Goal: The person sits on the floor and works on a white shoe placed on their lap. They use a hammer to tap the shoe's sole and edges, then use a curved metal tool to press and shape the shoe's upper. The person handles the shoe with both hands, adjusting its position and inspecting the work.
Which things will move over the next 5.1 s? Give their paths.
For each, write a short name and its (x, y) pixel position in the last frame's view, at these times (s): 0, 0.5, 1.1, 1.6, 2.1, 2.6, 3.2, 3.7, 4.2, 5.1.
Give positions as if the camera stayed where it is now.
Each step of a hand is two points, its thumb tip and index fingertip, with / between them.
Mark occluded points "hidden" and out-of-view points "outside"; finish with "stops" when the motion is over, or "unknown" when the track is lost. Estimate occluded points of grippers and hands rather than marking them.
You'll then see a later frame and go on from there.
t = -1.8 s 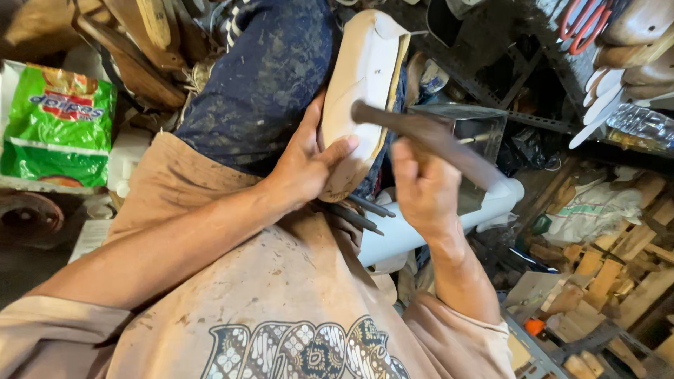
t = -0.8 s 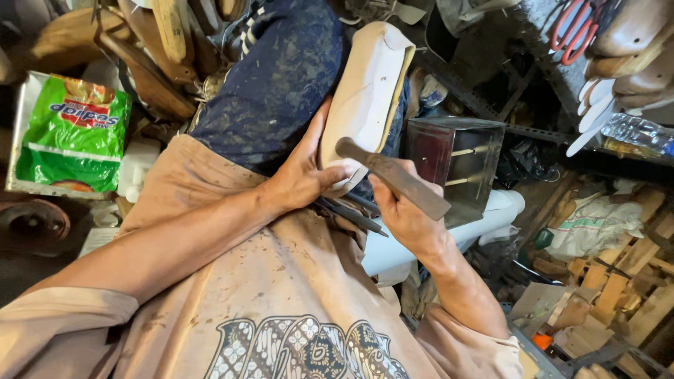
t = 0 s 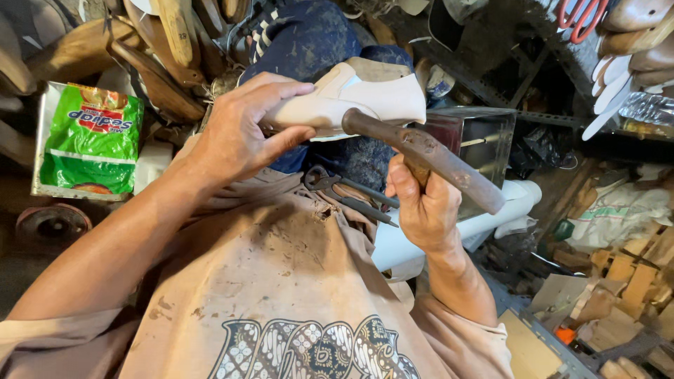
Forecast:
white shoe on a wooden last: (348, 102) (347, 92) (339, 95) (343, 96) (354, 108) (362, 109) (451, 144) (400, 162) (409, 102) (377, 76)
cobbler's hammer: (423, 156) (361, 147) (436, 137) (450, 140) (459, 146) (625, 40) outside (627, 2) stops
left hand: (311, 130)/(311, 88) (301, 133)/(303, 89) (306, 125)/(305, 79) (304, 133)/(302, 90) (302, 143)/(305, 111) (319, 164)/(309, 111) (440, 177)/(483, 94) (375, 194)/(338, 148) (374, 131)/(357, 30) (364, 90)/(365, 86)
right hand: (401, 169)/(398, 155) (348, 154)/(358, 133) (416, 135)/(431, 136) (421, 156)/(429, 146) (425, 161)/(433, 154) (572, 43)/(571, 38) outside (448, 122)/(460, 99) (426, 147)/(454, 118) (395, 129)/(419, 94)

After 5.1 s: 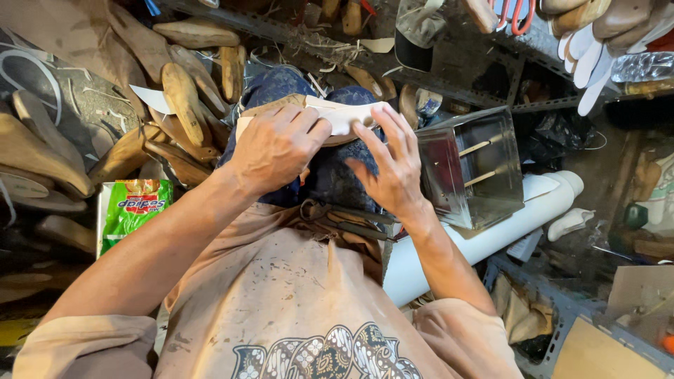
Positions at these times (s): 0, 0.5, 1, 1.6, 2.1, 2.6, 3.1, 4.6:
white shoe on a wooden last: (321, 118) (310, 145) (322, 201) (337, 196) (299, 194) (279, 189) (326, 187) (285, 172)
dark metal pincers: (345, 220) (383, 228) (399, 229) (376, 215) (355, 263) stops
left hand: (316, 132)/(318, 128) (280, 174)/(254, 115) (325, 220)/(335, 186) (337, 233)/(282, 201) (283, 239)/(254, 163) (273, 249)/(257, 175) (329, 214)/(255, 177) (258, 197)/(267, 178)
right hand: (347, 155)/(357, 123) (389, 226)/(365, 231) (418, 212)/(393, 204) (368, 196)/(359, 194) (363, 210)/(362, 193) (275, 218)/(283, 187) (374, 203)/(365, 149) (287, 195)/(295, 172)

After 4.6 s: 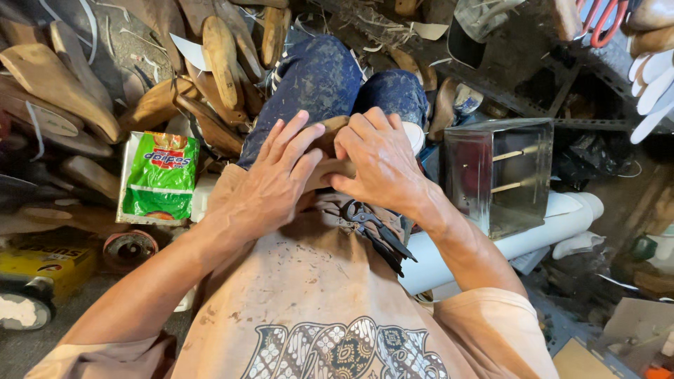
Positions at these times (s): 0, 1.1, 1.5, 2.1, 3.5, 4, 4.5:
white shoe on a wooden last: (335, 153) (350, 135) (382, 108) (371, 103) (378, 104) (381, 106) (378, 100)
dark metal pincers: (377, 232) (375, 223) (423, 230) (366, 166) (366, 153) (396, 193) (394, 148)
left hand: (302, 174)/(316, 156) (301, 164)/(323, 114) (338, 131)/(354, 95) (339, 123)/(348, 96) (354, 124)/(353, 84) (356, 116)/(358, 80) (347, 118)/(355, 80)
right hand: (331, 176)/(346, 155) (392, 210)/(402, 209) (451, 236)/(410, 214) (358, 187)/(356, 169) (368, 168)/(370, 155) (386, 218)/(374, 196) (385, 172)/(416, 143)

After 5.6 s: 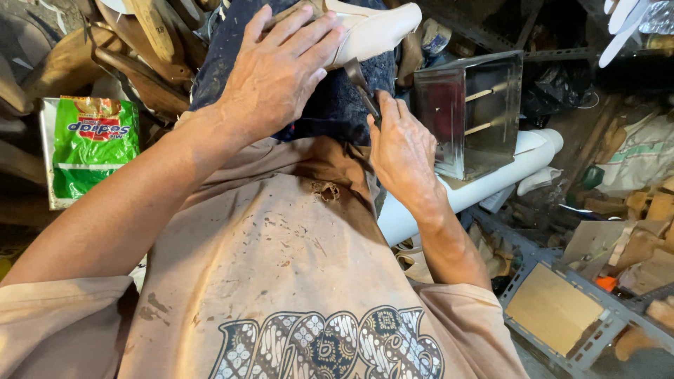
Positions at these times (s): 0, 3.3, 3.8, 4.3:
white shoe on a wooden last: (353, 32) (363, 19) (364, 28) (364, 37)
dark metal pincers: (364, 91) (399, 69) (406, 64) (405, 71)
left hand: (320, 73)/(341, 32) (348, 45)/(355, 8) unknown
right hand: (371, 121)/(379, 94) (404, 97)/(412, 59) (407, 91)/(408, 97) (404, 85)/(411, 74)

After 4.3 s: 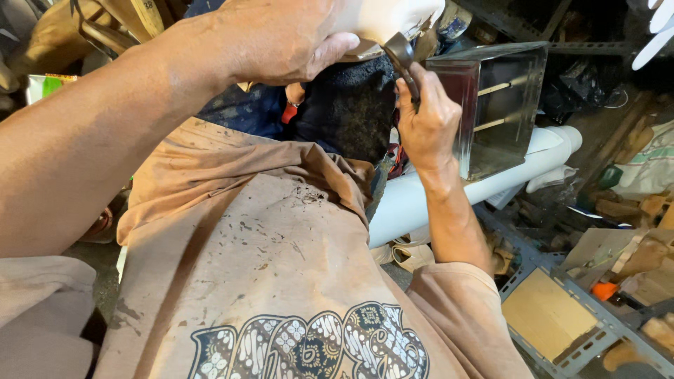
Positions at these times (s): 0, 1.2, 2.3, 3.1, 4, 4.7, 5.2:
white shoe on a wooden last: (358, 23) (355, 19) (353, 12) (362, 13) (351, 26) (361, 23) (360, 39)
dark metal pincers: (404, 65) (399, 62) (378, 106) (400, 62) (382, 101) (394, 78) (370, 143)
left hand: (349, 46)/(330, 21) (339, 44)/(328, 16) (351, 42)/outside (346, 35)/(334, 3) (367, 47)/outside (369, 42)/(360, 3) (395, 63)/(370, 33)
right hand: (402, 81)/(411, 68) (400, 87)/(400, 88) (382, 128)/(397, 137) (396, 71)/(406, 61) (390, 116)/(398, 106) (392, 86)/(402, 84) (376, 156)/(389, 157)

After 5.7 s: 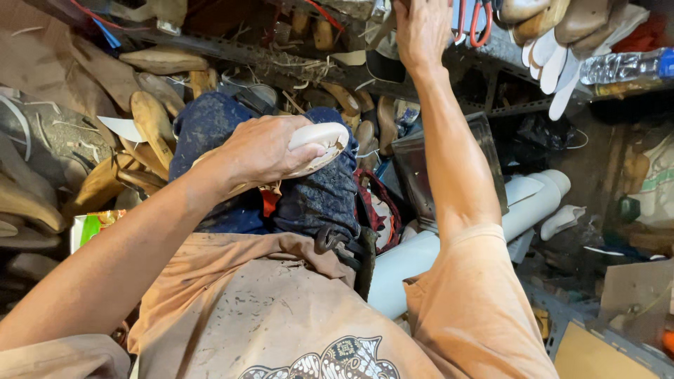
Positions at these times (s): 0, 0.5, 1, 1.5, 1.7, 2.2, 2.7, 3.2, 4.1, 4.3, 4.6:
white shoe on a wooden last: (300, 153) (281, 160) (278, 166) (267, 160) (267, 164) (263, 164) (255, 169) (260, 169) stops
cobbler's hammer: (400, 13) (367, 163) (354, 172) (404, 173) (384, 173) (372, 160) (364, 163) (393, 169) (305, 196) (288, 193) (266, 193)
left hand: (319, 151)/(307, 142) (310, 148)/(311, 141) (302, 158)/(312, 141) (272, 166)/(292, 152) (277, 174)/(288, 162) (283, 168)/(294, 150) (272, 180)/(275, 163) (273, 178)/(286, 159) (273, 125)/(294, 146) (272, 124)/(289, 150) (280, 124)/(278, 160)
right hand: outside (350, 172)/(351, 167) (337, 176)/(350, 183) (381, 176)/(379, 176) (362, 176)/(361, 173) (352, 167)/(343, 182) (343, 176)/(341, 180) (371, 172)/(371, 181) (281, 199)/(292, 194) (265, 200)/(274, 190) (242, 201)/(257, 187)

